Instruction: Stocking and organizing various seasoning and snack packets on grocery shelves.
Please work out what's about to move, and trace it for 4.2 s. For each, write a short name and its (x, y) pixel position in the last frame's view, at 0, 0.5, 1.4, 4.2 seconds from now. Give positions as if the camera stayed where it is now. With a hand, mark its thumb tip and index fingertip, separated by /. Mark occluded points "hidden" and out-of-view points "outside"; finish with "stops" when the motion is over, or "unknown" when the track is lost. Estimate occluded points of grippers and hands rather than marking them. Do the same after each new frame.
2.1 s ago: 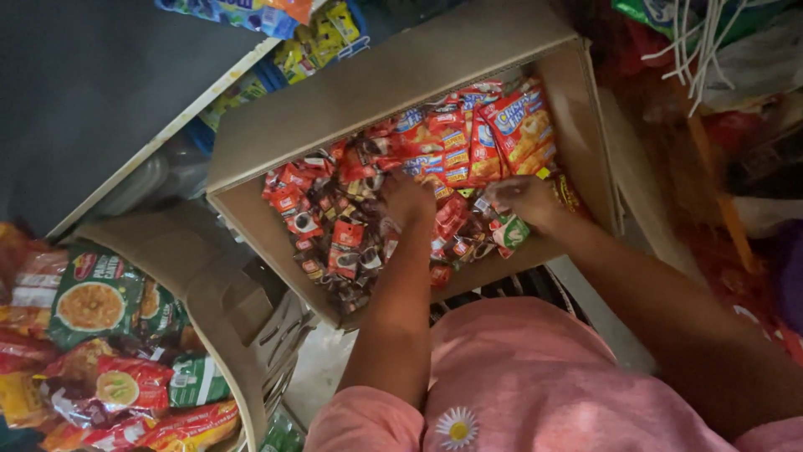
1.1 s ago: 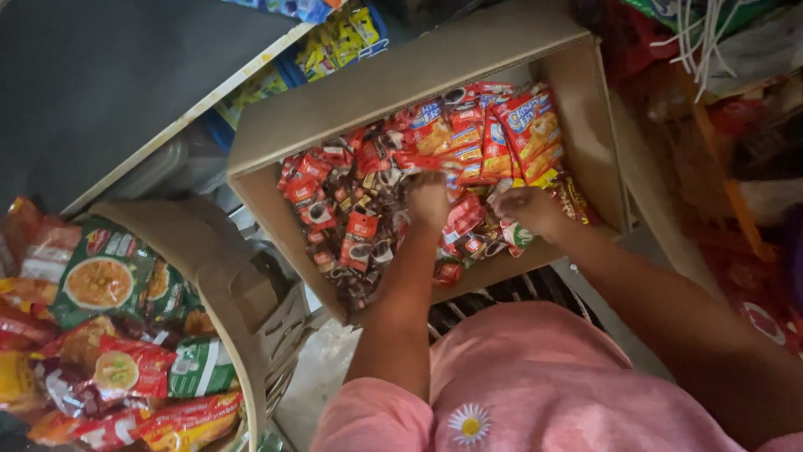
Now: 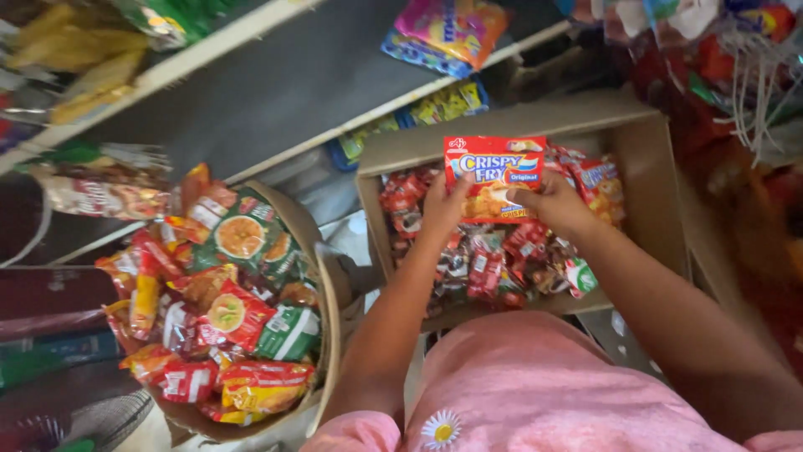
red Crispy Fry packet: (494, 180) (375, 161) outside hidden
left hand: (468, 175)/(455, 163) (325, 173)/(303, 153) unknown
right hand: (509, 193)/(503, 182) (397, 138)/(391, 132) unknown

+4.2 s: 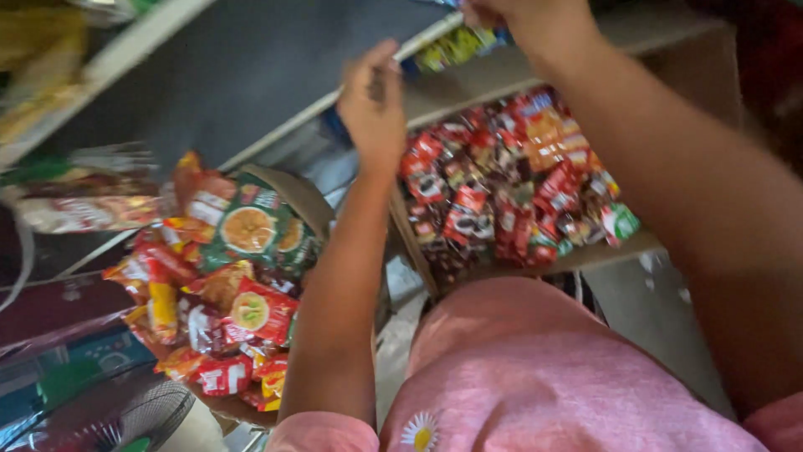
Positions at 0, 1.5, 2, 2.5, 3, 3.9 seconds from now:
brown Prawn Crackers packet: hidden (507, 158) (496, 173) (441, 188) (386, 233) outside
left hand: (390, 66)/(387, 49) (527, 187)/(533, 174) (466, 167)/(442, 148) (428, 211)/(414, 193) (375, 260)/(355, 244) outside

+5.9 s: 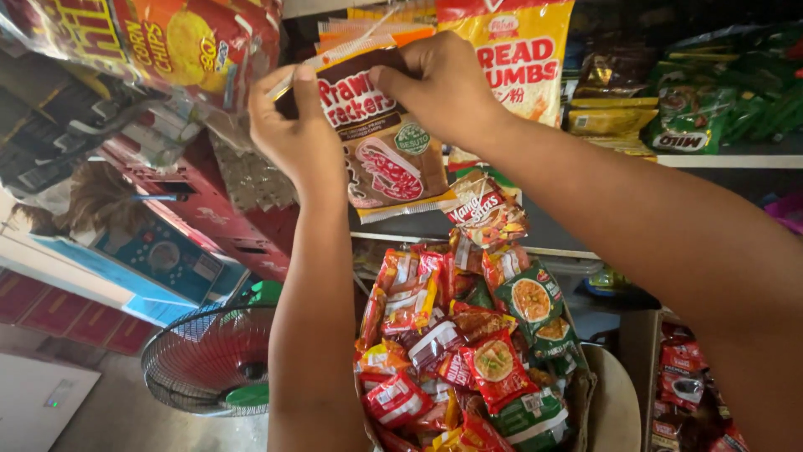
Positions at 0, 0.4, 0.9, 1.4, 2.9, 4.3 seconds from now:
brown Prawn Crackers packet: (380, 128) (374, 126) (385, 125) (372, 125) (520, 171) (520, 171)
left hand: (302, 67)/(297, 73) (313, 58)/(308, 65) (320, 66)/(317, 71) (318, 64)/(314, 69) (511, 176)/(504, 149) outside
right hand: (376, 75)/(406, 97) (388, 69)/(409, 98) (388, 77)/(420, 99) (387, 74)/(415, 97) (537, 217)/(539, 217) outside

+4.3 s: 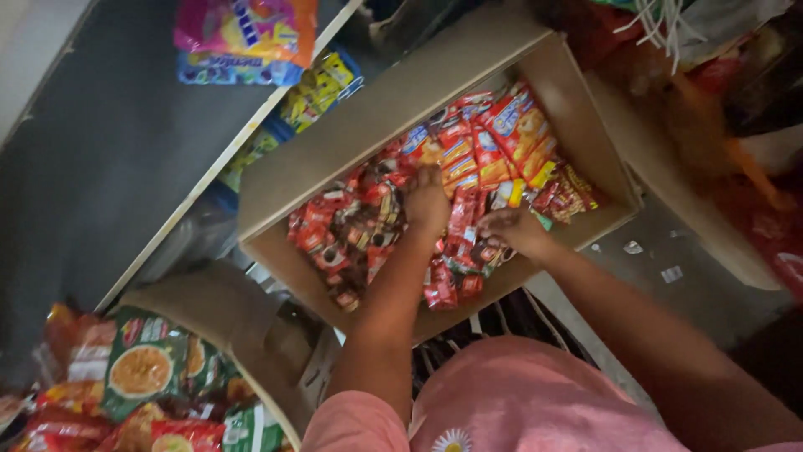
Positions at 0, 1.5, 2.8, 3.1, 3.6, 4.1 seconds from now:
red Crispy Fry packet: (449, 163) (380, 258) hidden outside outside outside
left hand: (439, 193)/(435, 164) (320, 310)/(288, 283) unknown
right hand: (487, 229)/(481, 225) (407, 256)/(397, 244) unknown

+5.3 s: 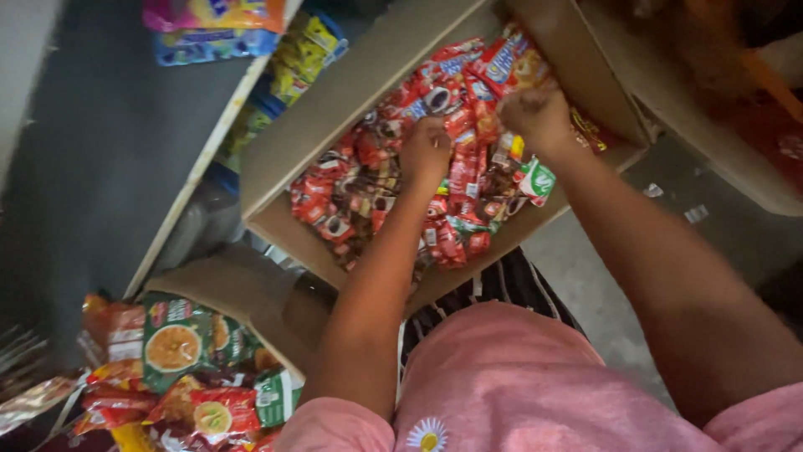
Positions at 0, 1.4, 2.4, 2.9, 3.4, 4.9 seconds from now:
red Crispy Fry packet: (512, 69) (482, 91) (438, 199) (295, 324) outside outside
left hand: (444, 133)/(438, 122) (484, 124)/(473, 120) (421, 221)/(414, 188) (252, 318)/(260, 299) outside unknown
right hand: (500, 107)/(501, 115) (514, 155)/(512, 154) (454, 174)/(447, 175) (313, 275)/(309, 263) outside unknown

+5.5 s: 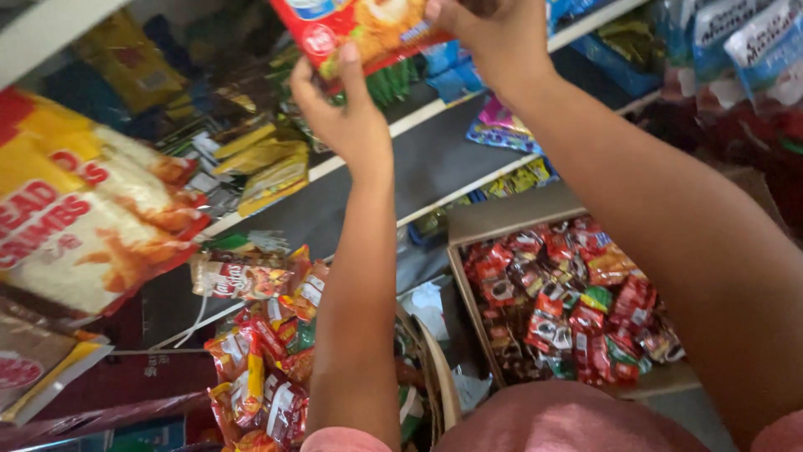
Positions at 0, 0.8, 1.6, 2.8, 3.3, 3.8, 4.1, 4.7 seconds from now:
red Crispy Fry packet: hidden (711, 224) (676, 245) (573, 258) (586, 243) (530, 219) (458, 160) (381, 2)
left hand: (350, 52)/(322, 49) (640, 229)/(634, 226) (673, 274)/(654, 257) (537, 270)/(538, 262) (565, 253)/(565, 227) (489, 228)/(447, 193) (385, 166)/(368, 121) outside
right hand: (437, 9)/(445, 6) (697, 234)/(693, 238) (677, 293)/(674, 292) (616, 281)/(617, 278) (595, 252)/(591, 237) (549, 192)/(537, 191) (505, 106)/(494, 105) outside

